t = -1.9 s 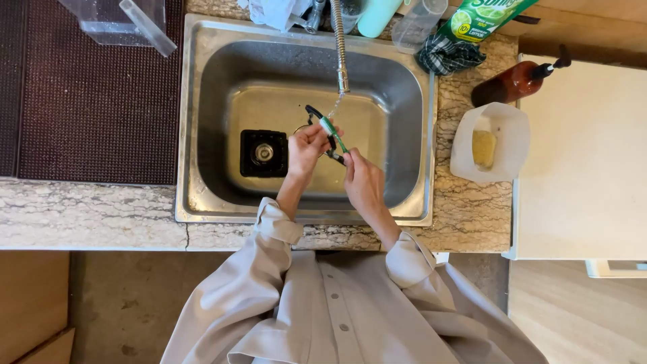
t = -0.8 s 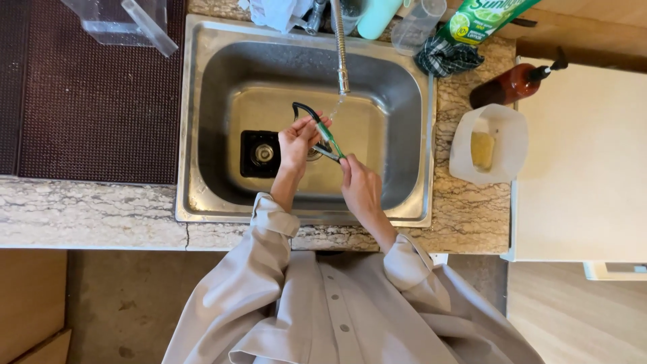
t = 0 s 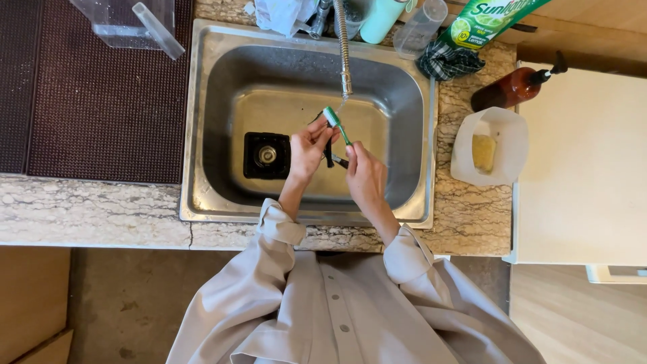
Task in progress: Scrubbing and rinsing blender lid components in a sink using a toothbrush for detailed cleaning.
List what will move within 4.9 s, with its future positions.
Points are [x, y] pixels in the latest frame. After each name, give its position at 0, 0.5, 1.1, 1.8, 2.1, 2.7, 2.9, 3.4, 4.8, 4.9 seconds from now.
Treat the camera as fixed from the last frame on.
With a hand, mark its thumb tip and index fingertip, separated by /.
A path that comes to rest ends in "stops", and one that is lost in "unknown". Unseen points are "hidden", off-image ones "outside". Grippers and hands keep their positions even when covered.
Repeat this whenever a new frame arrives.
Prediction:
green toothbrush: [342, 132] [339, 149] [350, 142] [343, 141] [341, 129] [343, 144] [350, 139] [321, 150] [340, 160] [327, 148]
black rubber gasket: [328, 144] [320, 134] [308, 132] [291, 131] [316, 134] [306, 147] [301, 142] [319, 153] [286, 132] [301, 139]
left hand: [332, 129]/[330, 116] [321, 132]/[326, 115] [314, 129]/[315, 118] [303, 133]/[318, 129] [322, 151]/[332, 139] [261, 120]/[286, 102] [264, 116]/[289, 96] [292, 121]/[312, 101] [271, 113]/[281, 91] [285, 115]/[296, 93]
right hand: [350, 148]/[349, 156] [347, 166]/[348, 174] [357, 156]/[357, 166] [351, 155]/[349, 166] [322, 145]/[329, 145] [329, 165]/[332, 159] [333, 158]/[340, 149] [329, 159]/[331, 158] [347, 168]/[350, 173] [335, 157]/[340, 162]

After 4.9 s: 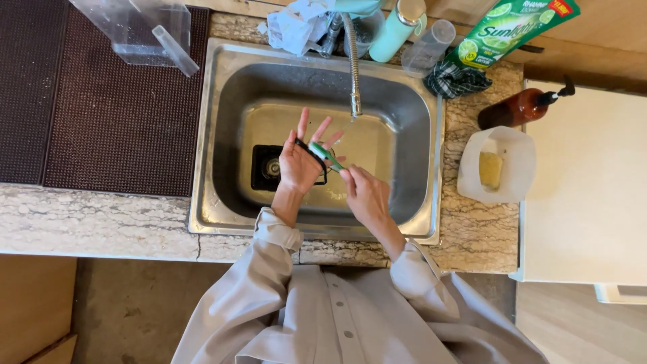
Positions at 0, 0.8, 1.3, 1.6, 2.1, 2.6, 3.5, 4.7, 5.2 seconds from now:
green toothbrush: [335, 164] [355, 138] [346, 147] [349, 151] [337, 170] [343, 173] [382, 127] [383, 126] [368, 117]
black rubber gasket: [309, 155] [318, 153] [312, 154] [310, 157] [299, 148] [312, 144] [348, 128] [345, 125] [348, 139]
left hand: [293, 131]/[305, 109] [342, 156]/[341, 127] [304, 155]/[308, 123] [281, 128]/[302, 110] [271, 124]/[286, 99] [285, 118]/[303, 96] [363, 123]/[357, 124] [352, 126]/[347, 116] [353, 143]/[350, 133]
right hand: [342, 173]/[347, 178] [342, 151]/[346, 153] [332, 166]/[335, 160] [334, 171]/[341, 161] [345, 182]/[348, 181] [349, 180]/[352, 187] [354, 136]/[358, 136] [361, 138]/[361, 136] [352, 127]/[352, 129]

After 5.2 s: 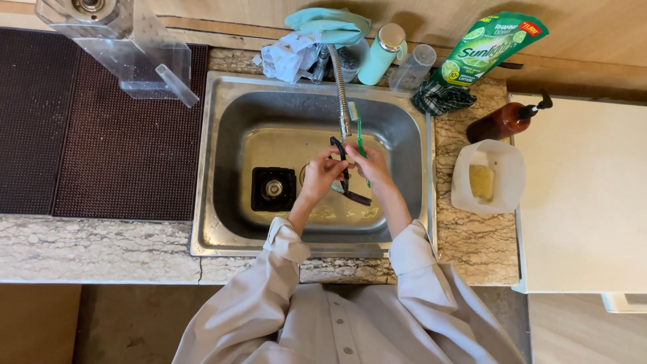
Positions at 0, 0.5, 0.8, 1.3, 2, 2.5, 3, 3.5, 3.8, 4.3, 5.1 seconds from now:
green toothbrush: [360, 136] [361, 135] [363, 137] [365, 144] [373, 147] [357, 176] [361, 168] [366, 156] [363, 160] [362, 170] [363, 184]
black rubber gasket: [342, 158] [319, 161] [316, 161] [302, 156] [296, 148] [322, 144] [317, 148] [321, 163] [312, 174] [304, 171] [307, 162]
left hand: [347, 161]/[343, 152] [344, 160]/[346, 155] [342, 158]/[348, 158] [343, 168]/[342, 162] [337, 166]/[337, 157] [339, 167]/[340, 157] [338, 168]/[339, 157] [342, 181]/[346, 165] [326, 166]/[339, 163] [328, 161]/[330, 150] [333, 152]/[332, 149]
right hand: [345, 147]/[346, 148] [337, 146]/[343, 143] [341, 148]/[345, 145] [341, 155]/[347, 154] [376, 158]/[367, 168] [360, 183]/[364, 194] [364, 176]/[366, 190] [349, 163]/[350, 163] [342, 173]/[345, 167] [366, 179]/[355, 184] [368, 192]/[360, 206]

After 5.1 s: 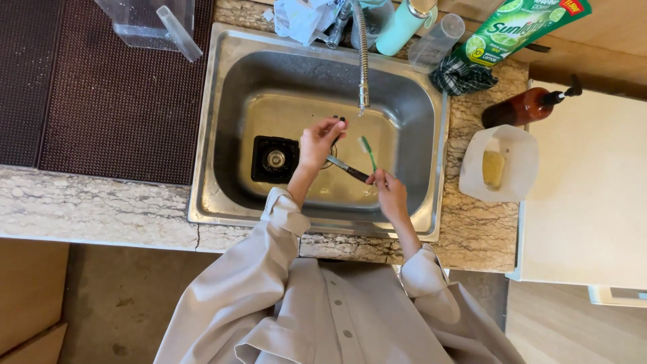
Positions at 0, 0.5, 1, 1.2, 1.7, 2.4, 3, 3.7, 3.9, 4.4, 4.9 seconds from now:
green toothbrush: [372, 161] [376, 142] [386, 152] [384, 157] [373, 130] [389, 122] [352, 154] [369, 144] [345, 162] [351, 144] [367, 138]
black rubber gasket: [338, 123] [363, 153] [371, 156] [378, 162] stops
black square blender lid: [275, 160] [275, 160] [278, 160] [279, 164] [336, 133] [351, 132] [344, 135] [340, 141] [340, 138] [347, 131] [344, 136]
left hand: [344, 124]/[343, 121] [358, 167]/[363, 157] [273, 158]/[251, 150] [260, 163]/[248, 156] [312, 144]/[308, 120] [334, 145]/[332, 123] [324, 152]/[323, 138] [321, 160]/[321, 146] [318, 159]/[319, 144] [327, 147]/[325, 134] [326, 153]/[325, 138]
right hand: [376, 170]/[366, 183] [362, 143]/[365, 151] [377, 164]/[381, 163] [376, 168]/[376, 168] [348, 149]/[364, 130] [363, 136]/[376, 121] [363, 164]/[364, 175] [371, 153]/[372, 163] [351, 171]/[349, 182] [356, 157]/[354, 171] [372, 149]/[365, 156]

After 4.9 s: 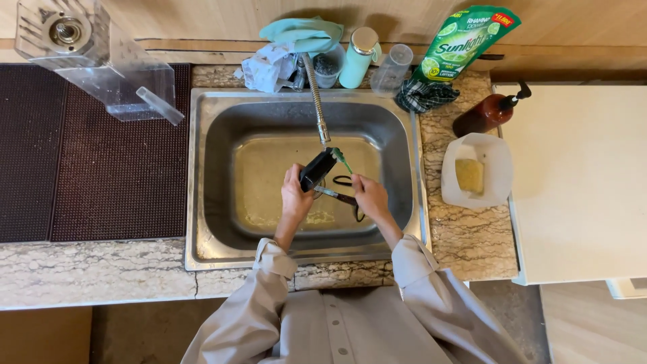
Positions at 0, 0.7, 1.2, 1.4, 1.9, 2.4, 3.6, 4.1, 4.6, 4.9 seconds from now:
green toothbrush: [347, 166] [332, 171] [345, 156] [326, 169] [340, 159] [355, 159] [344, 156] [334, 173] [347, 163] [345, 165]
black square blender lid: [317, 170] [318, 167] [324, 155] [321, 155] [312, 161] [319, 162] [321, 176] [326, 155] [320, 161] [320, 163]
left hand: [310, 187]/[305, 173] [306, 182]/[304, 168] [321, 163]/[310, 151] [316, 165]/[304, 152] [311, 170]/[298, 158] [305, 175]/[300, 164] [322, 183]/[311, 159] [317, 169]/[309, 155] [312, 173]/[305, 162] [312, 175]/[305, 164]
right hand: [352, 176]/[349, 183] [337, 185]/[337, 195] [349, 165]/[345, 170] [330, 180]/[329, 188] [342, 167]/[340, 184] [360, 168]/[355, 175] [331, 185]/[331, 165] [338, 184]/[347, 193] [347, 174]/[351, 188] [344, 176]/[348, 189]

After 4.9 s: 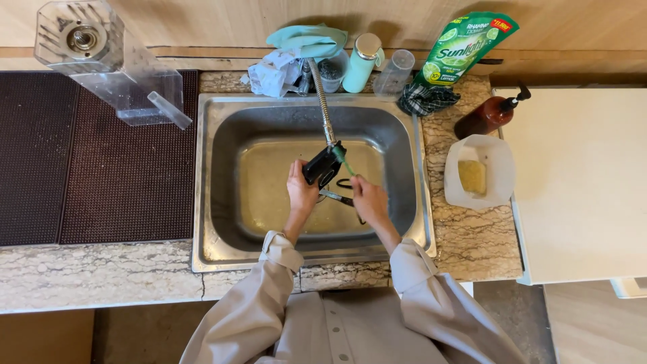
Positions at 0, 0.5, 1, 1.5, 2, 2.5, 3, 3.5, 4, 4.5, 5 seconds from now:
green toothbrush: [349, 168] [350, 168] [342, 170] [338, 177] [329, 181] [346, 168] [349, 164] [353, 174] [354, 141] [357, 142] [356, 164]
right hand: [348, 178]/[352, 192] [352, 178]/[354, 190] [343, 178]/[346, 191] [343, 186]/[347, 195] [335, 190]/[340, 200] [348, 179]/[354, 194] [352, 172]/[353, 186] [358, 155]/[342, 171] [342, 143]/[348, 148] [343, 153]/[349, 139] [358, 174]/[362, 184]

